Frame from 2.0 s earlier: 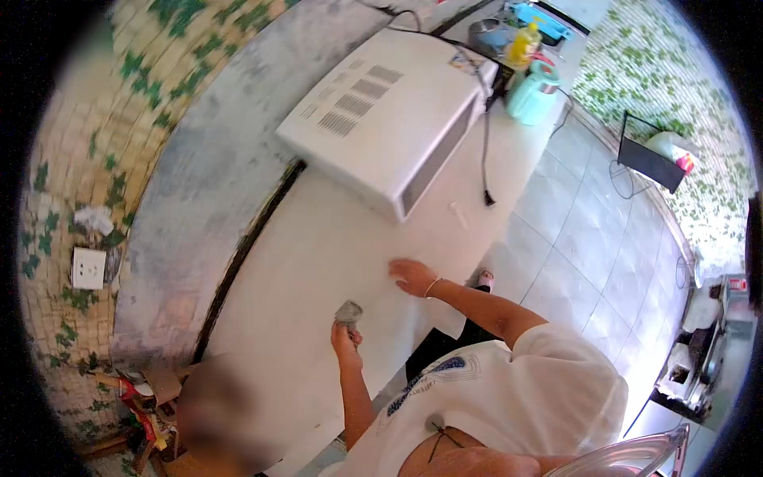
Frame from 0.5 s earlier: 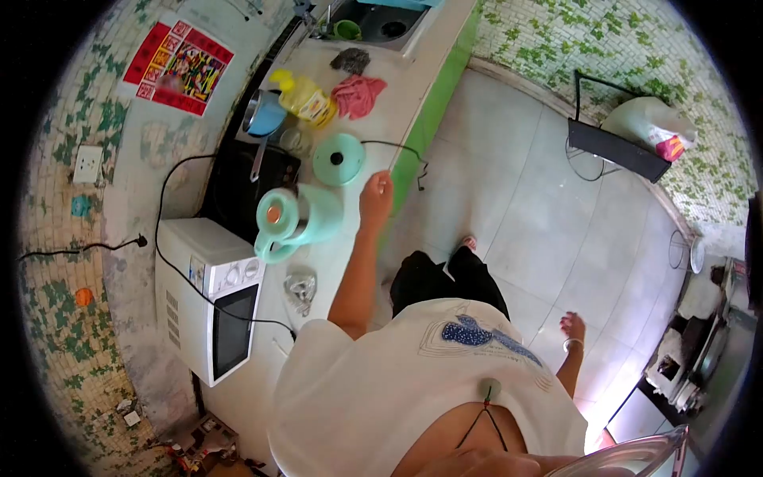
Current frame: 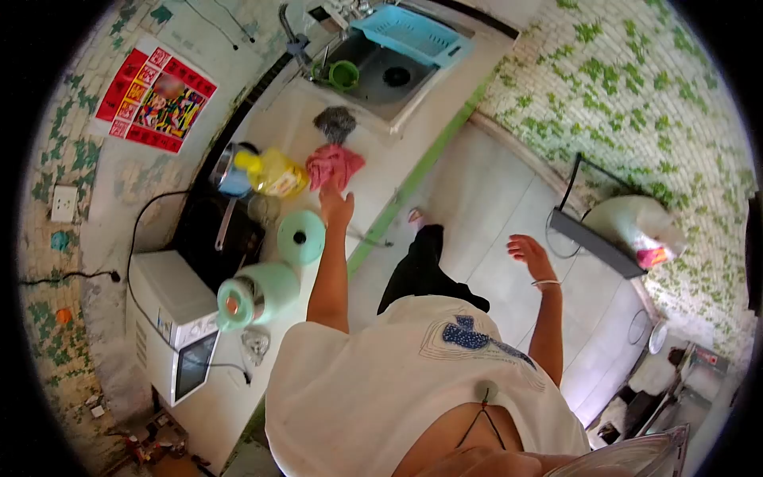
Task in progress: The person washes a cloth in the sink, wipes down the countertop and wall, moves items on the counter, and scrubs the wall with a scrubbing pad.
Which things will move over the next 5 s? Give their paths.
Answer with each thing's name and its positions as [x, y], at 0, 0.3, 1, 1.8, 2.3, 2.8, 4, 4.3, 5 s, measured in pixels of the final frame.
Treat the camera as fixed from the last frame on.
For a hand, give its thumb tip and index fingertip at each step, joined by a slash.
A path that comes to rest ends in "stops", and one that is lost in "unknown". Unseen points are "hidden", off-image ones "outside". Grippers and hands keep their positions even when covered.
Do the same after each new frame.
pink cloth: [334, 165] [336, 161] [406, 70] [372, 40] [368, 45] [368, 38] [388, 53] [379, 75] [382, 52]
left hand: [349, 192]/[338, 177] [333, 164]/[330, 165] [343, 54]/[335, 57] [336, 64]/[329, 61] [369, 43]/[356, 44] [372, 40]/[361, 42] [395, 28]/[395, 32] [360, 55]/[364, 61] [386, 42]/[385, 50]
right hand: [524, 240]/[514, 241] [492, 146]/[485, 148] [392, 48]/[389, 54] [365, 28]/[365, 30] [365, 30]/[361, 41] [367, 26]/[357, 34] [373, 53]/[367, 60] [374, 52]/[369, 63] [379, 39]/[379, 44]

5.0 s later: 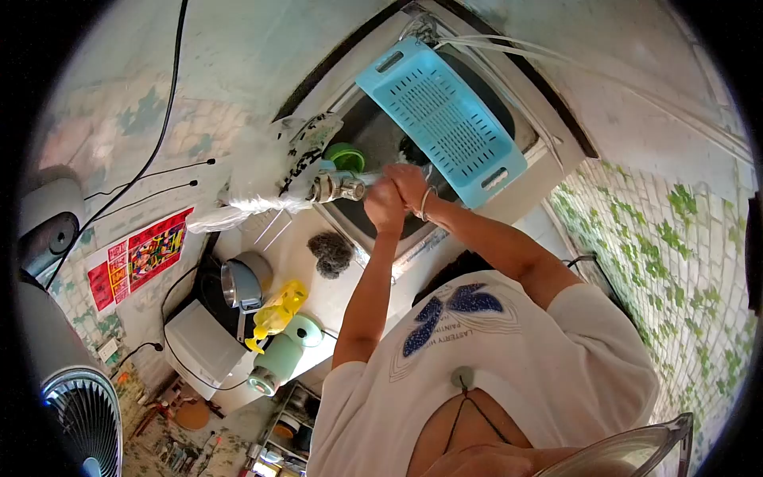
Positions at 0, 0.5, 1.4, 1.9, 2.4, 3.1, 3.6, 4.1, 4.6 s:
pink cloth: [389, 181] [391, 195] [394, 193] [389, 165] [390, 169] [397, 185] [398, 186] [395, 188] [393, 190]
left hand: [394, 179]/[393, 187] [372, 190]/[374, 187] [367, 193]/[362, 195] [367, 178]/[368, 169] [403, 177]/[389, 170] [394, 164]/[385, 168] [418, 191]/[403, 178] [397, 183]/[397, 188] [371, 191]/[374, 194]
right hand: [386, 168]/[385, 175] [400, 188]/[405, 182] [387, 175]/[385, 165] [379, 188]/[373, 178] [393, 164]/[380, 166] [392, 165]/[385, 177] [395, 163]/[396, 178] [393, 174]/[397, 183] [405, 167]/[411, 158]

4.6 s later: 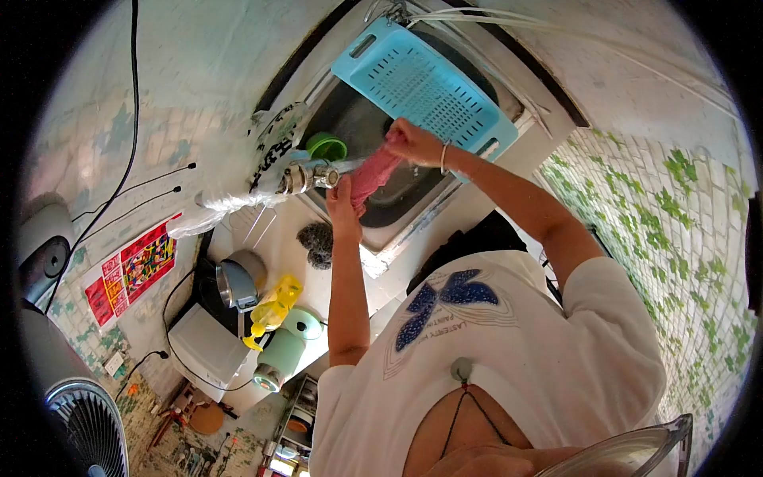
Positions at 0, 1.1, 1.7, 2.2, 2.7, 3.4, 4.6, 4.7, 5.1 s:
pink cloth: [373, 174] [366, 174] [366, 183] [364, 183] [356, 176] [372, 162] [361, 185] [367, 189] [372, 168]
left hand: [350, 177]/[354, 180] [347, 180]/[350, 172] [351, 188]/[354, 179] [345, 187]/[342, 187] [356, 180]/[358, 172] [377, 165]/[374, 152] [348, 168]/[388, 167] [351, 165]/[385, 163] [386, 172]/[383, 182]
right hand: [383, 149]/[389, 139] [383, 180]/[366, 163] [374, 192]/[372, 178] [377, 152]/[370, 149] [362, 161]/[363, 151] [362, 176]/[365, 167] [374, 178]/[360, 166] [377, 174]/[366, 164] [375, 158]/[370, 153]

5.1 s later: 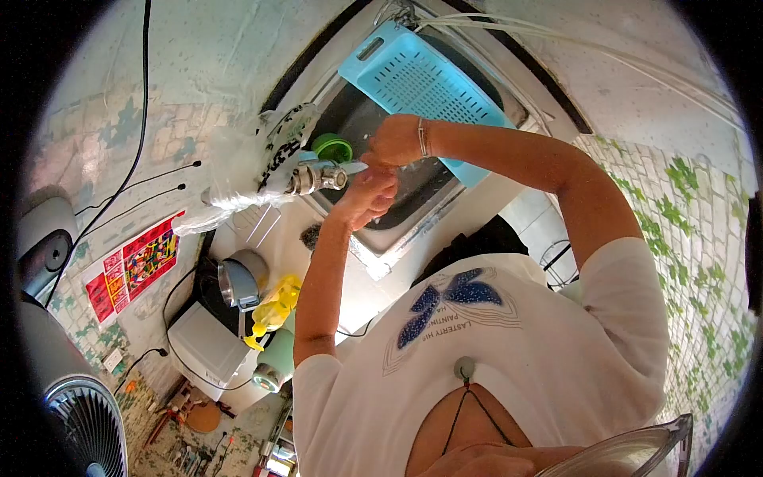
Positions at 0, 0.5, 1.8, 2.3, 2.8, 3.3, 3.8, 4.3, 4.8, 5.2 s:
pink cloth: [379, 171] hidden [404, 342] [440, 418] [454, 430] [404, 454] [348, 459] [308, 456] [258, 445] [234, 426]
left hand: [393, 175]/[389, 185] [396, 195]/[389, 193] [409, 348]/[401, 343] [441, 421]/[438, 420] [454, 430]/[449, 429] [407, 457]/[401, 455] [353, 465]/[347, 464] [309, 461]/[308, 459] [263, 445]/[261, 444] [238, 425]/[235, 421]
right hand: [382, 161]/[377, 156] [403, 190]/[402, 187] [409, 326]/[398, 326] outside outside [352, 436]/[353, 433] [347, 458]/[345, 454] [308, 454]/[309, 450] [258, 448]/[256, 446] [231, 430]/[229, 426]

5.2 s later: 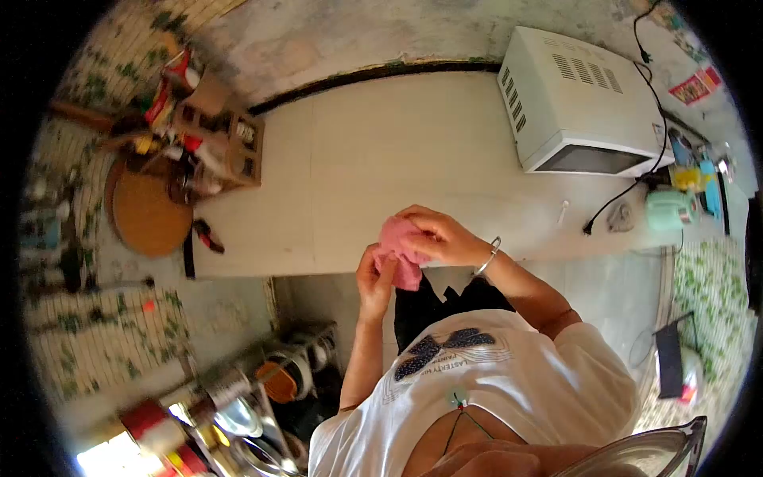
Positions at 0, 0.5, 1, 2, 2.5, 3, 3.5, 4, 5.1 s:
pink cloth: [402, 248] [332, 77] outside [419, 51] [416, 93] [386, 7] outside outside outside
left hand: [392, 260]/[388, 245] [328, 85]/[324, 76] outside [411, 62]/[426, 58] [390, 96]/[402, 93] [306, 186]/[295, 173] stops
right hand: [408, 241]/[399, 230] [467, 220]/[460, 223] [510, 239]/[501, 238] [510, 213]/[503, 216] [414, 100]/[417, 87] outside outside outside outside

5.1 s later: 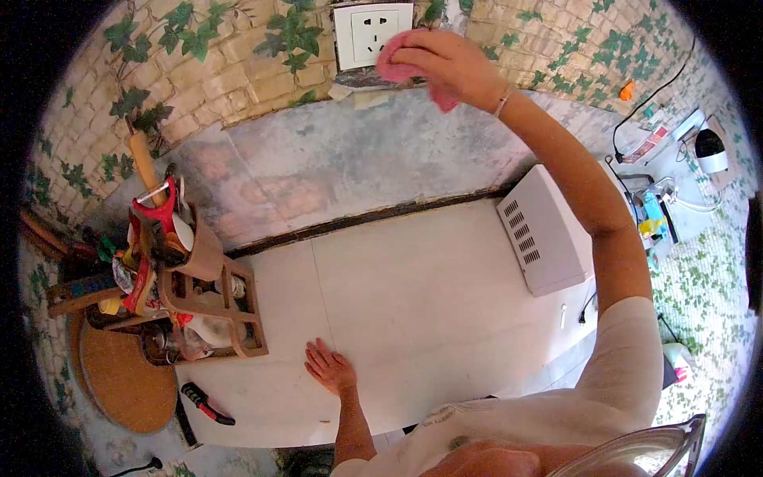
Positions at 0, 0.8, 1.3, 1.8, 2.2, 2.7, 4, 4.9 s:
pink cloth: [411, 67] [418, 71] [350, 103] [338, 60] [398, 124] [325, 36] [334, 75] [335, 79]
left hand: [333, 354]/[318, 340] [330, 355]/[313, 341] [327, 354]/[312, 341] [328, 354]/[312, 341] [325, 353]/[309, 340] [323, 351]/[310, 338] [338, 83]/[326, 69] [348, 81]/[333, 69]
right hand: [410, 71]/[386, 52] [441, 76]/[405, 56] [351, 83]/[317, 78] [334, 51]/[320, 48] [407, 111]/[377, 111] [331, 14]/[302, 23] outside outside

